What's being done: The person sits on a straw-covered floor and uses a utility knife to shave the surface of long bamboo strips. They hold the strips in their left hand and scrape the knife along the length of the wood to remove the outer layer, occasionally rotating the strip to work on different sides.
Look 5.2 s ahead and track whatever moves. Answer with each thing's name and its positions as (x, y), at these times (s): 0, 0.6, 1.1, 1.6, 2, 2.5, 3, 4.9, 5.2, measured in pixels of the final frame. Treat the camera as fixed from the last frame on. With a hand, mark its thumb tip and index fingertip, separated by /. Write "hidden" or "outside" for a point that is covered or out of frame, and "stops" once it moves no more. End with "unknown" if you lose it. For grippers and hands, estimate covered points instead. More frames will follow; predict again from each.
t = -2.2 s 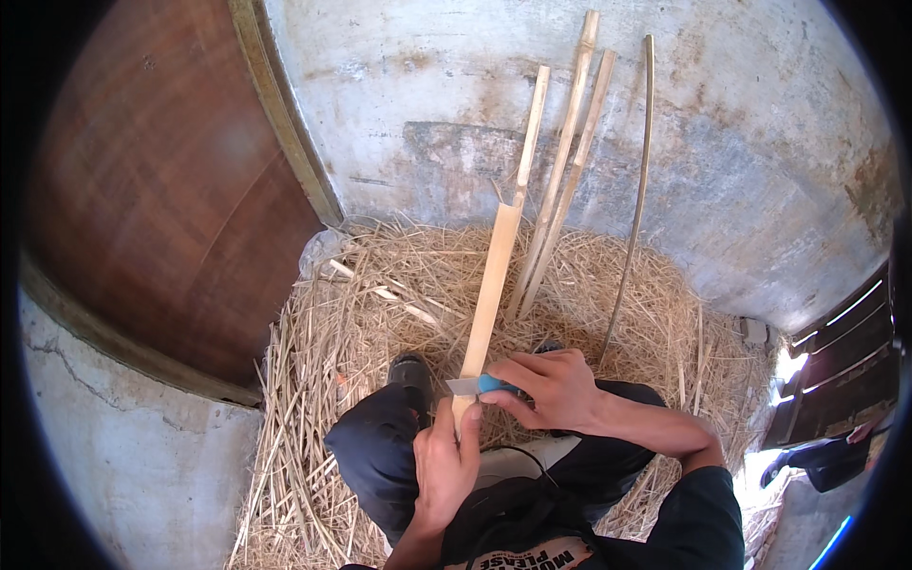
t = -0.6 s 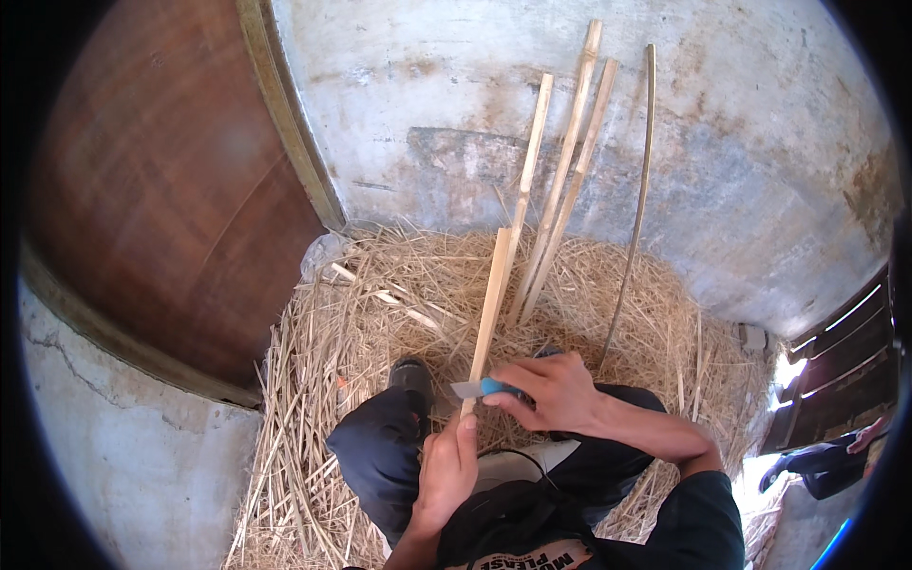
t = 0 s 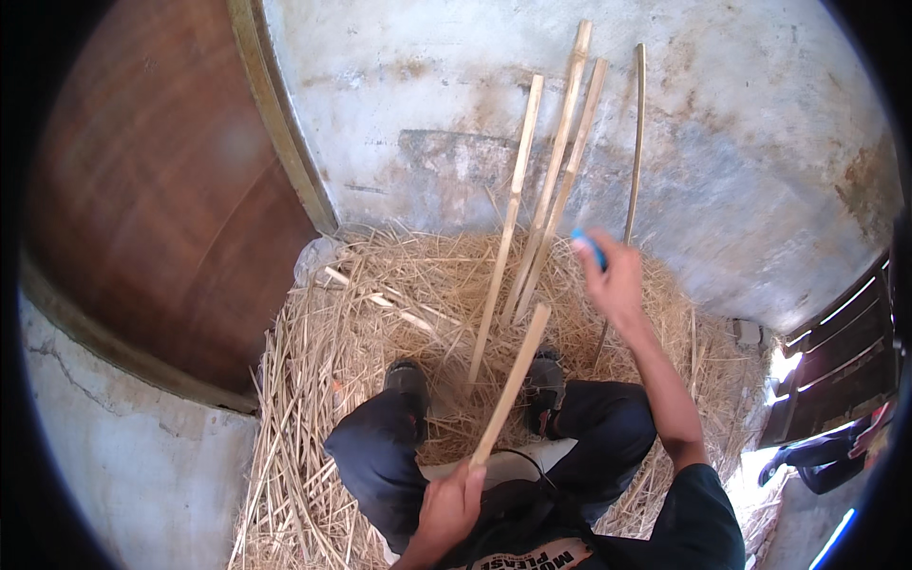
long flat bamboo strip: (510, 390) (476, 323) (481, 318) (500, 384) (460, 333) (469, 325) (499, 385) (509, 343) (489, 310)
blue utility knife: (589, 247) (503, 379) (493, 382) (606, 242) (507, 360) (481, 389) (578, 241) (581, 276) (508, 368)
left hand: (476, 468)/(475, 470) (468, 416)/(457, 423) (472, 414)/(460, 423) (486, 457)/(472, 461) (443, 422)/(453, 456) (455, 419)/(466, 429) (467, 458)/(468, 471) (475, 422)/(485, 425) (464, 407)/(477, 411)
right hand: (572, 246)/(576, 247) (496, 393)/(505, 367) (485, 398)/(495, 373) (591, 236)/(589, 235) (500, 374)/(504, 353) (479, 406)/(483, 381) (565, 242)/(567, 240) (562, 282)/(549, 274) (506, 382)/(513, 353)

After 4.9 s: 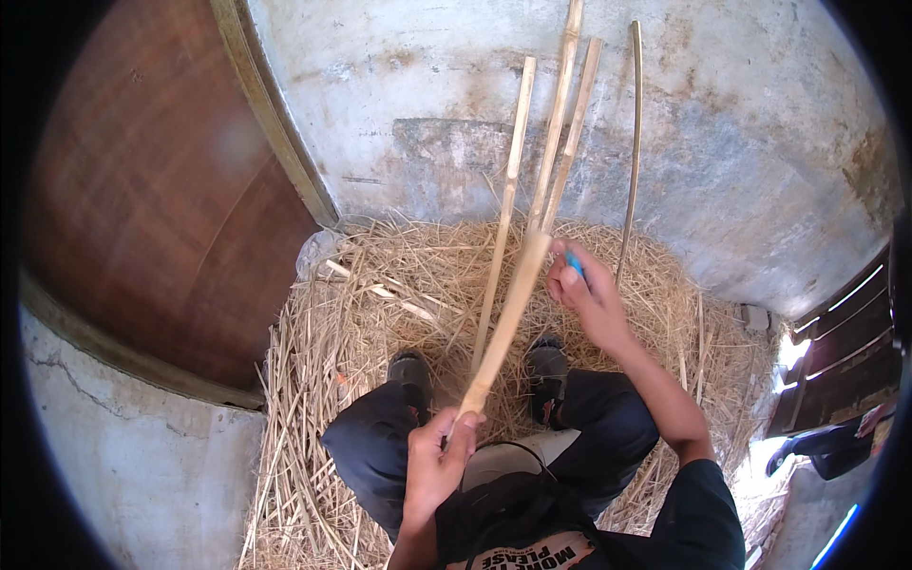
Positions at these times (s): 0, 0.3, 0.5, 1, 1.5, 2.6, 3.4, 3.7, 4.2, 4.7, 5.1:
long flat bamboo strip: (503, 335) (480, 301) (482, 303) (493, 350) (476, 311) (487, 369) (465, 303) (470, 308) (490, 360) (473, 305) (471, 302)
blue utility knife: (574, 264) (500, 361) (490, 368) (604, 230) (490, 380) (601, 223) (478, 382) (482, 378) (584, 239) (483, 382) (481, 375)
left hand: (469, 417)/(480, 420) (456, 402)/(470, 406) (460, 400)/(473, 404) (464, 439)/(474, 451) (446, 409)/(464, 434) (449, 447)/(455, 466) (435, 400)/(456, 429) (440, 403)/(458, 434) (452, 443)/(466, 472) (449, 404)/(456, 420) (449, 398)/(455, 412)
right hand: (553, 271)/(541, 262) (499, 376)/(505, 346) (485, 385)/(493, 355) (588, 231)/(590, 228) (483, 399)/(493, 369) (580, 231)/(587, 235) (474, 403)/(484, 372) (478, 397)/(488, 368) (562, 244)/(566, 247) (478, 400)/(489, 372) (476, 392)/(487, 364)

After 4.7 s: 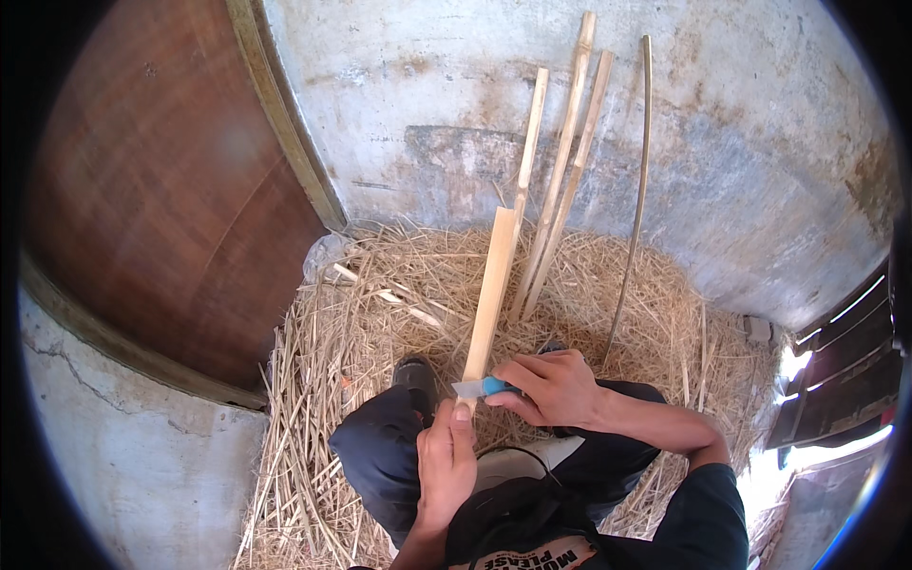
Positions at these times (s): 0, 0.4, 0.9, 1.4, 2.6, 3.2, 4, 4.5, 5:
long flat bamboo strip: (486, 311) (485, 308) (503, 374) (473, 314) (449, 337) (466, 352) (384, 389) (264, 194) (540, 235)
blue utility knife: (494, 386) (493, 379) (599, 232) (493, 379) (569, 219) (604, 239) (586, 325) (637, 327) (613, 327)
left hand: (461, 407)/(466, 424) (461, 402)/(465, 416) (463, 448)/(463, 460) (452, 407)/(455, 422) (416, 431)/(426, 453) (454, 399)/(428, 362) (474, 358)/(476, 318) (363, 339)/(407, 356) (418, 376)/(501, 416)
right hand: (490, 404)/(501, 377) (488, 396)/(499, 369) (580, 236)/(584, 236) (490, 395)/(499, 369) (543, 218)/(530, 223) (572, 224)/(572, 241) (564, 312)/(542, 328) (620, 320)/(601, 298) (571, 336)/(548, 295)

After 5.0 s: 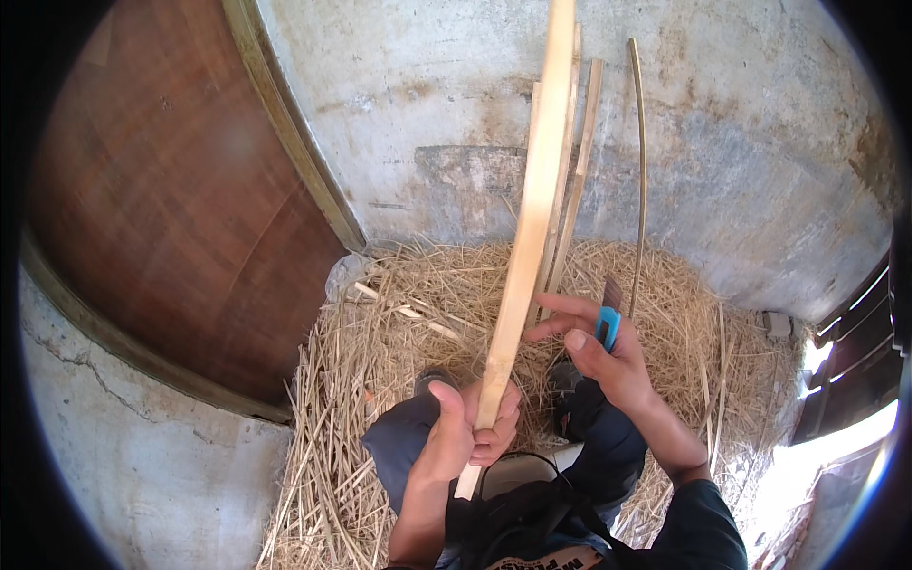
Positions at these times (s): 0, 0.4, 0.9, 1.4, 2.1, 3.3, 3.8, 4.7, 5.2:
long flat bamboo strip: (530, 242) (566, 235) (555, 236) (497, 233) (508, 227) (519, 230) stops
blue utility knife: (607, 325) (594, 292) (608, 245) (509, 396) (504, 393) (526, 352) (525, 361) (534, 351) (530, 353)
left hand: (421, 374)/(504, 414) (475, 392)/(520, 409) (487, 426)/(496, 444) (492, 423)/(486, 420) (484, 403)/(480, 405) (468, 420)/(486, 436) (481, 437)/(487, 444) (476, 433)/(491, 448) (475, 437)/(491, 450)
right hand: (565, 335)/(544, 299) (536, 304)/(527, 279) (557, 250)/(555, 227) (503, 411)/(511, 380) (498, 410)/(509, 378) (511, 366)/(527, 340) (508, 374)/(527, 343) (512, 372)/(526, 344) (515, 367)/(529, 338)

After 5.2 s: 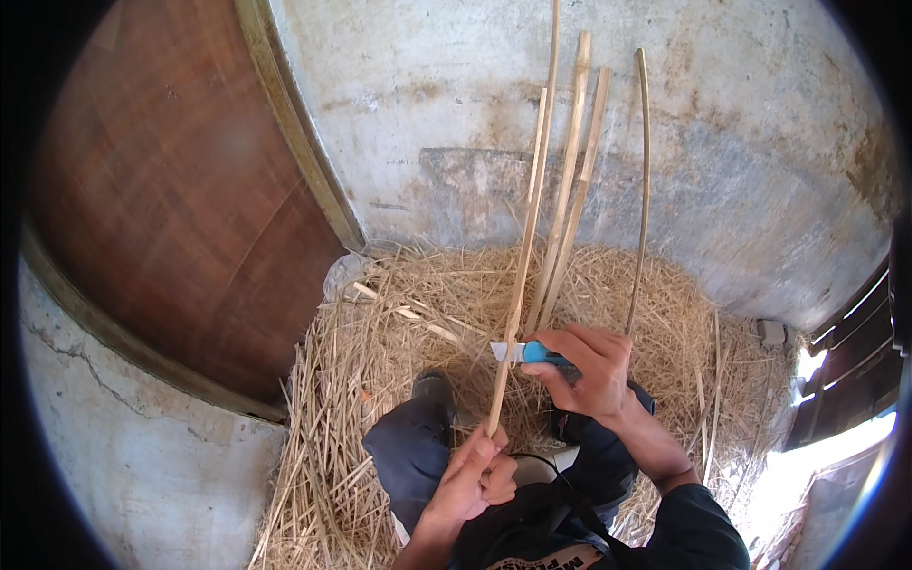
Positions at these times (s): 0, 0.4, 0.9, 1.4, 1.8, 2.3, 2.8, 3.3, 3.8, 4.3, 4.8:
long flat bamboo strip: (530, 228) (548, 226) (550, 226) (552, 224) (554, 225) (564, 225) (510, 227) (539, 228) (544, 229) (545, 232) (555, 242)
blue utility knife: (539, 353) (543, 355) (544, 356) (543, 358) (547, 351) (558, 352) (573, 342) (557, 336) (540, 347) (533, 353) (555, 354)
left hand: (484, 437)/(497, 450) (484, 443)/(490, 454) (484, 443)/(488, 455) (483, 450)/(488, 459) (481, 447)/(491, 452) (499, 441)/(493, 447) (488, 414)/(475, 424) (501, 426)/(486, 426) (503, 425)/(489, 432) (503, 433)/(485, 434) (492, 441)/(478, 448)
right hand: (524, 367)/(539, 338) (526, 368)/(542, 337) (528, 365)/(542, 338) (529, 367)/(543, 340) (530, 360)/(545, 335) (537, 366)/(548, 336) (526, 347)/(531, 324) (523, 346)/(534, 348) (531, 361)/(535, 340) (530, 366)/(538, 340) (546, 365)/(535, 346)

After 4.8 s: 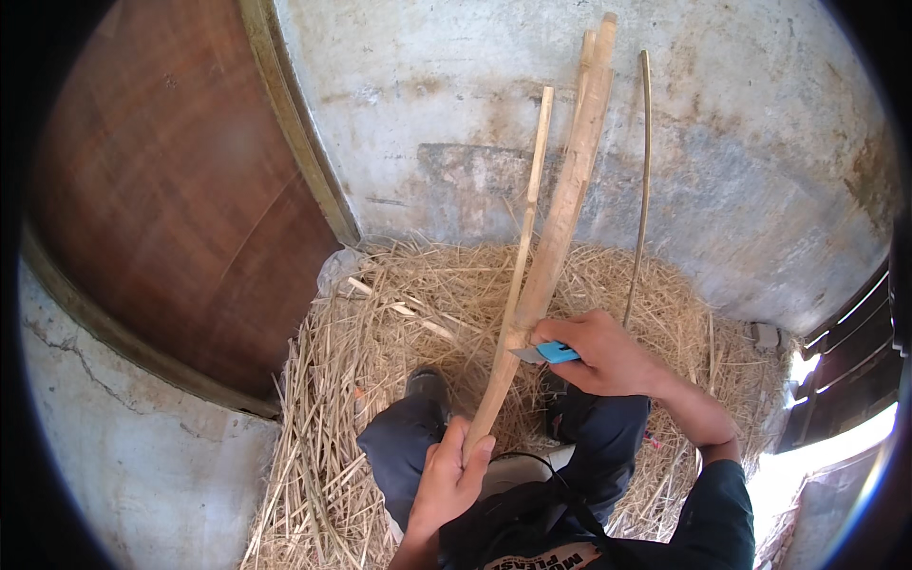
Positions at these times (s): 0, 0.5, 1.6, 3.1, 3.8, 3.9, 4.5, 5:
long flat bamboo strip: (557, 239) (534, 237) (572, 247) (534, 240) (532, 241) (537, 241) (549, 241) (534, 239)
blue utility knife: (556, 352) (531, 359) (542, 359) (545, 393) (528, 399) (529, 398) (554, 343) (544, 343)
left hand: (490, 439)/(476, 446) (498, 433)/(484, 440) (481, 432)/(477, 440) (527, 438)/(512, 433) (505, 417)/(505, 409) (504, 416)/(502, 408) (505, 423)/(494, 443) (495, 423)/(498, 450)
right hand: (547, 363)/(536, 343) (533, 361)/(536, 333) (537, 373)/(539, 350) (532, 411)/(538, 372) (519, 418)/(529, 381) (522, 414)/(533, 379) (543, 358)/(556, 328) (527, 359)/(542, 328)

